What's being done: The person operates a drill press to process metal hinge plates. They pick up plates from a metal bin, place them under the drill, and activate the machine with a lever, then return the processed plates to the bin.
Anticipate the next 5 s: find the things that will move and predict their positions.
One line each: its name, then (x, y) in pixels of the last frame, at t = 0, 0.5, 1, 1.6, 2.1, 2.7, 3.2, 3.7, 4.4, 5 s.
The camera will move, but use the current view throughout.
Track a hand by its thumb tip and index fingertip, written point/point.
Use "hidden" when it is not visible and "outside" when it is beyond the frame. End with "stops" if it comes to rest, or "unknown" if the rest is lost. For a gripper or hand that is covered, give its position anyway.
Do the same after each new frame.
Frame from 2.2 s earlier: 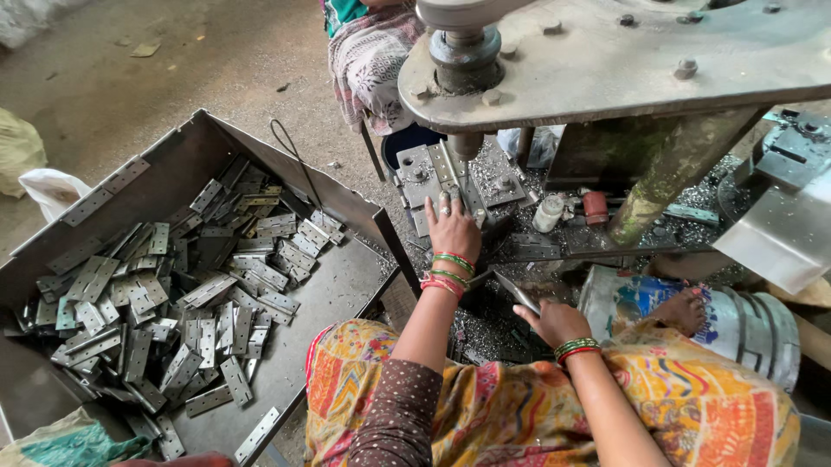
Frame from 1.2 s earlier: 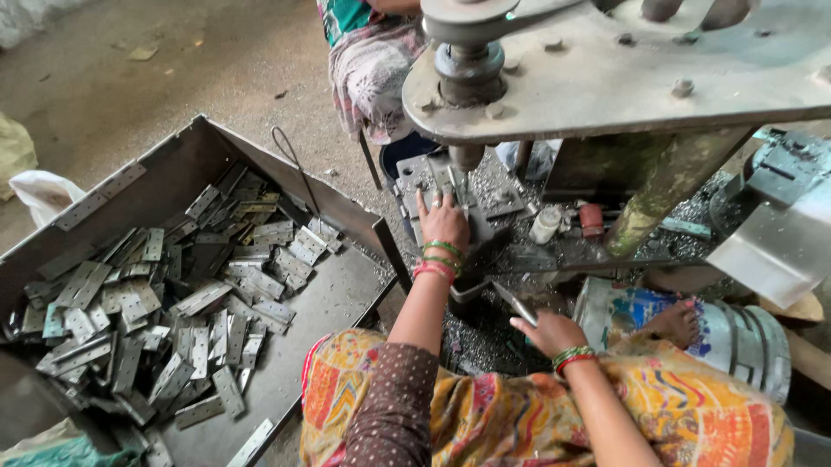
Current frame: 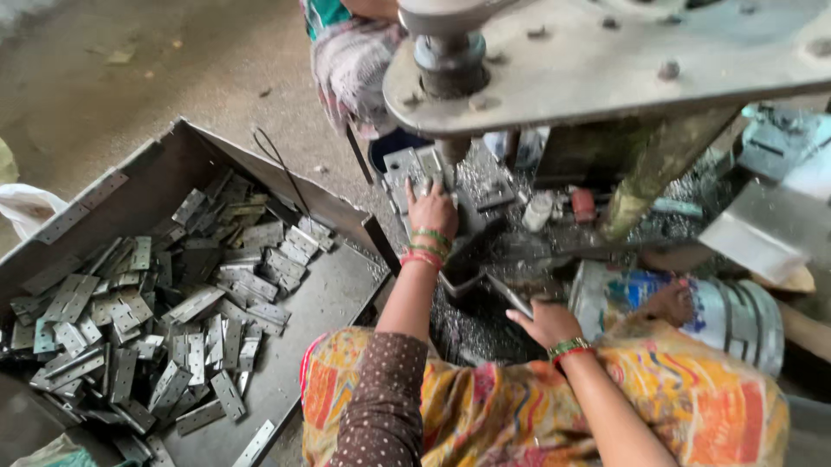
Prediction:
metal drill press lever: (503, 289) (503, 288) (503, 286) (503, 283) (502, 290) (501, 295) (503, 296) (502, 296) (502, 269) (505, 272)
steel hinge plate: (432, 170) (466, 237) (446, 232) (432, 219) (451, 201) (446, 194) (443, 189) (437, 181) hidden hidden
left hand: (447, 208)/(447, 211) (472, 258)/(463, 242) (435, 230)/(430, 220) (447, 247)/(424, 218) (462, 229)/(451, 217) (453, 221)/(450, 216) (450, 216)/(447, 211) (450, 211)/(449, 209) (253, 379)/(235, 376) (241, 369)/(235, 367)
right hand: (508, 320)/(534, 322) (521, 277)/(533, 276) (524, 274)/(533, 273) (522, 273)/(531, 278) (507, 309)/(530, 303) (502, 314)/(528, 312) (507, 313)/(537, 323) (511, 311)/(533, 317) (545, 268)/(545, 273) (533, 268)/(540, 274)

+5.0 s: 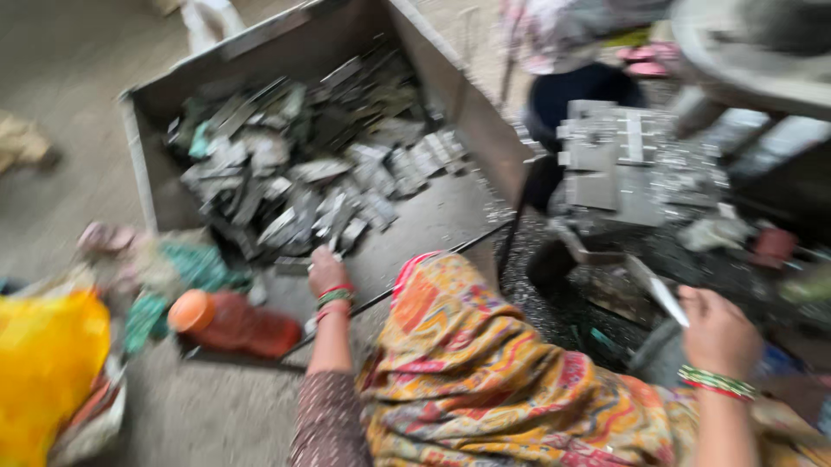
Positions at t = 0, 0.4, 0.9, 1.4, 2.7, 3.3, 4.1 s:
metal drill press lever: (645, 278) (652, 286) (649, 289) (658, 293) (628, 291) (628, 298) (642, 301)
steel hinge plate: (327, 246) (517, 153) (621, 199) (642, 219) (630, 168) (615, 166) (620, 140)
left hand: (330, 253)/(325, 249) (500, 177)/(509, 163) (602, 226)/(615, 206) (649, 257)/(651, 238) (624, 212)/(615, 203) (617, 205)/(611, 202) (617, 176)/(611, 180)
right hand: (690, 289)/(689, 297) (683, 292)/(685, 301) (679, 292)/(679, 303) (681, 294)/(683, 308) (627, 320)/(651, 325) (627, 322)/(649, 326) (645, 316)/(657, 313)

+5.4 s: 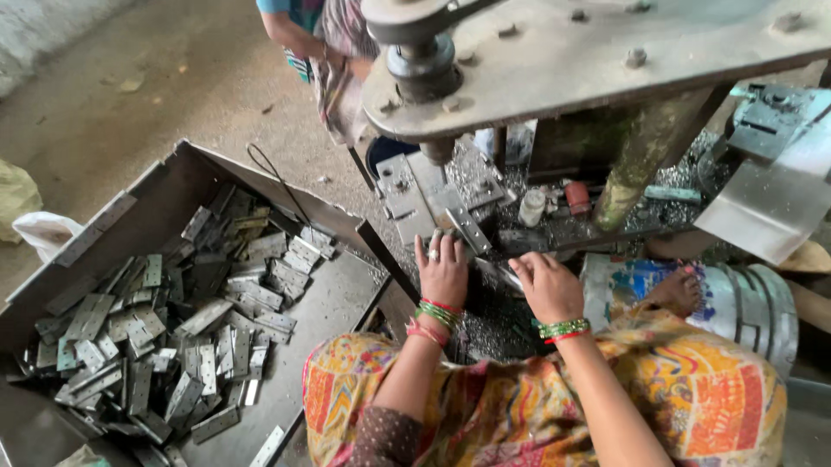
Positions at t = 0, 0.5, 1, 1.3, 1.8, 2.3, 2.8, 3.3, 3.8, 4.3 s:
metal drill press lever: (501, 272) (494, 275) (491, 277) (491, 276) (494, 276) (494, 279) (492, 279) (495, 274) (501, 283) (491, 258)
steel hinge plate: (464, 231) (409, 218) (446, 218) (439, 203) (435, 200) (432, 195) (424, 187) (420, 175) (420, 175) hidden
left hand: (461, 257)/(457, 246) (436, 227)/(434, 215) (454, 244)/(443, 218) (458, 227)/(437, 202) (450, 223)/(442, 225) (439, 222)/(439, 221) (434, 223)/(437, 224) (434, 209)/(437, 211) (441, 211)/(441, 214) (299, 174)/(248, 161)
right hand: (512, 264)/(523, 268) (511, 264)/(524, 268) (508, 268)/(522, 270) (507, 282)/(526, 278) (505, 295)/(528, 291) (505, 298)/(530, 294) (500, 299)/(526, 294) (506, 289)/(529, 291) (513, 306)/(537, 304) (510, 254)/(526, 258)

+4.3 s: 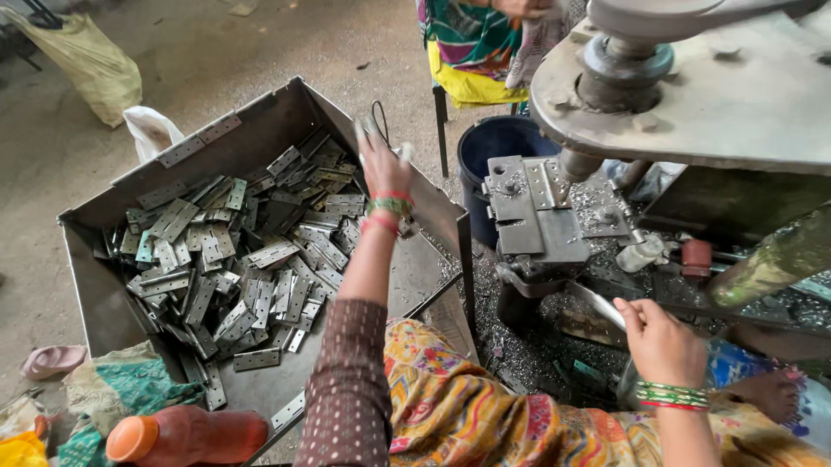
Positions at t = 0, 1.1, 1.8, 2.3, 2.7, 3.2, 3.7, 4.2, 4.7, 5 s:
metal drill press lever: (591, 297) (585, 289) (592, 282) stops
wire hook rod with loop handle: (382, 130) (308, 284) (282, 229) (324, 278) (289, 264) (270, 292) (303, 343) (260, 305) (255, 372) (271, 301)
left hand: (409, 145)/(364, 116) (305, 340)/(305, 320) (290, 237)/(294, 246) (333, 307)/(332, 302) (294, 306)/(290, 283) (280, 328)/(277, 320) (300, 404)/(296, 370) (267, 336)/(261, 329) (264, 430)/(256, 398) (281, 351)/(268, 319)
right hand: (618, 302)/(631, 311) (613, 313)/(633, 315) (620, 313)/(648, 316) (619, 312)/(652, 325) (617, 311)/(649, 324) (615, 305)/(643, 317) stops

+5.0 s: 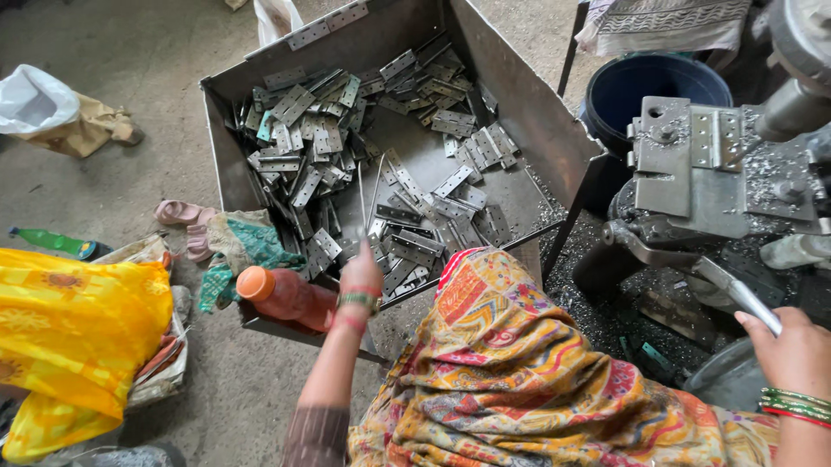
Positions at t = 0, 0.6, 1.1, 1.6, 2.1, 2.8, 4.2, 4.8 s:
metal drill press lever: (714, 274) (720, 282) (726, 281) (721, 279) (724, 286) (724, 292) (714, 282) (714, 282)
wire hook rod with loop handle: (366, 218) (399, 237) (376, 188) (438, 202) (471, 173) (468, 225) (541, 96) (541, 96)
left hand: (366, 266)/(360, 234) (391, 274)/(388, 254) (380, 215)/(379, 215) (429, 240)/(434, 209) (462, 197)/(463, 190) (425, 264)/(442, 238) (450, 239)/(477, 228) (454, 240)/(465, 237)
right hand: (741, 313)/(774, 332) (745, 321)/(781, 337) (754, 327)/(791, 344) (749, 325)/(787, 341) (747, 326)/(781, 340) (746, 335)/(780, 344) (740, 321)/(776, 342) (735, 319)/(772, 343)

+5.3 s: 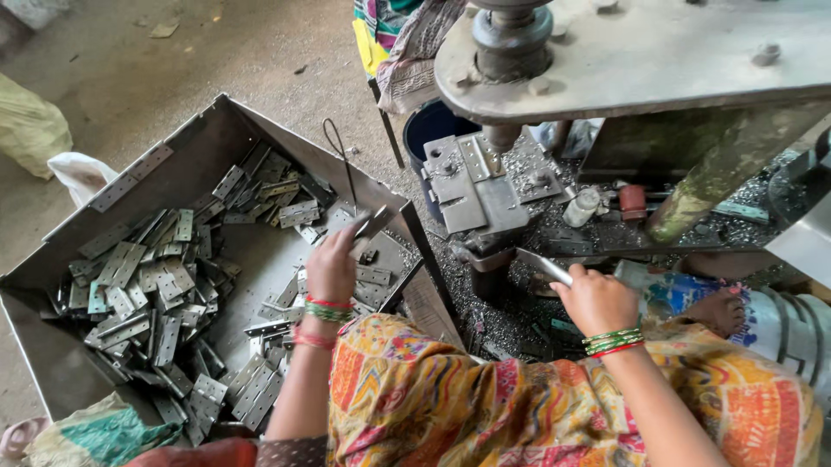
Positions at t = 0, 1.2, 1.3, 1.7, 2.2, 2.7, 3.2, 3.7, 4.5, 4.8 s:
metal drill press lever: (536, 262) (571, 267) (571, 267) (571, 267) (571, 267) (571, 267) (571, 267) (571, 267) (571, 267) (563, 261)
small bunch of steel hinges: (373, 223) (556, 249) (558, 250) (566, 252) (556, 252) (570, 253) (564, 254) (559, 255) (500, 211) (502, 211)
left hand: (342, 254)/(354, 226) (529, 279)/(542, 252) (535, 289)/(547, 261) (558, 285)/(543, 247) (573, 288)/(550, 250) (588, 297)/(561, 259) (570, 295)/(549, 250) (550, 287)/(539, 252) (495, 236)/(475, 213) (488, 269)/(471, 236)
right hand: (554, 285)/(578, 284) (564, 254)/(562, 261) (570, 251)/(561, 255) (579, 246)/(567, 248) (566, 256)/(559, 254) (573, 248)/(578, 248) (576, 252)/(577, 240) (576, 253)/(575, 238) (567, 252)/(580, 229) (569, 254)/(582, 232)

